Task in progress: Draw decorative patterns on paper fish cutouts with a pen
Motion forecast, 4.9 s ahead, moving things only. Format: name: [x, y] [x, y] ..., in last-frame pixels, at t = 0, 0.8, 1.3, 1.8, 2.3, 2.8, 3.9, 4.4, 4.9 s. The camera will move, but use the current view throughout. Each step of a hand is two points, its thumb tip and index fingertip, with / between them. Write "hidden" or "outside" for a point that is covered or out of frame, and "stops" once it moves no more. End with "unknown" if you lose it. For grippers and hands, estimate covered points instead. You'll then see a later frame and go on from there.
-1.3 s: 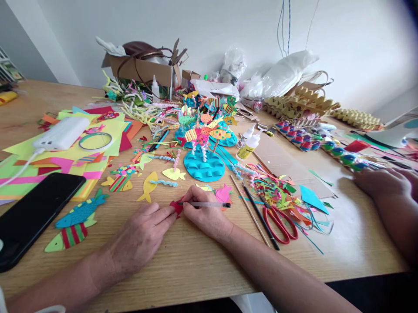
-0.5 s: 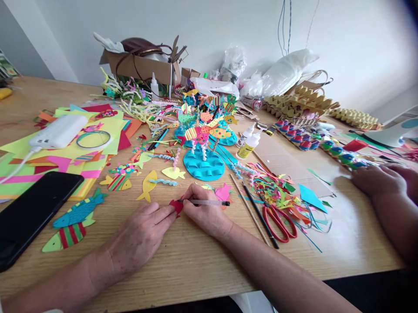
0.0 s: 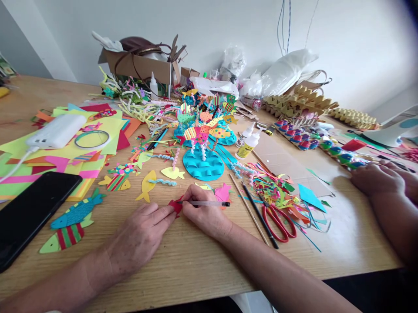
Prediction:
left hand: [163, 221]/[178, 213] [164, 223]/[177, 215] [162, 222]/[178, 215] [162, 223]/[179, 215] [164, 223]/[178, 215] [164, 223]/[177, 216] [163, 223]/[177, 215] [163, 223]/[176, 216] [155, 221]/[170, 215]

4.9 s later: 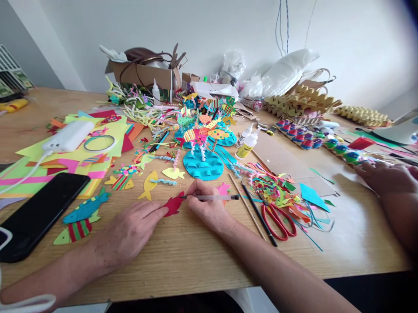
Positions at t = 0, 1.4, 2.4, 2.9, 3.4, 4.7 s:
translucent pen with black end: [210, 197] [201, 207] stops
left hand: [155, 217]/[170, 212] [163, 230]/[176, 216] [165, 231]/[175, 215] [166, 231]/[175, 217] [164, 231]/[174, 219] [164, 231]/[178, 215]
right hand: [189, 198]/[187, 199] [182, 207]/[180, 207] [182, 207]/[179, 208] [183, 206]/[182, 208] stops

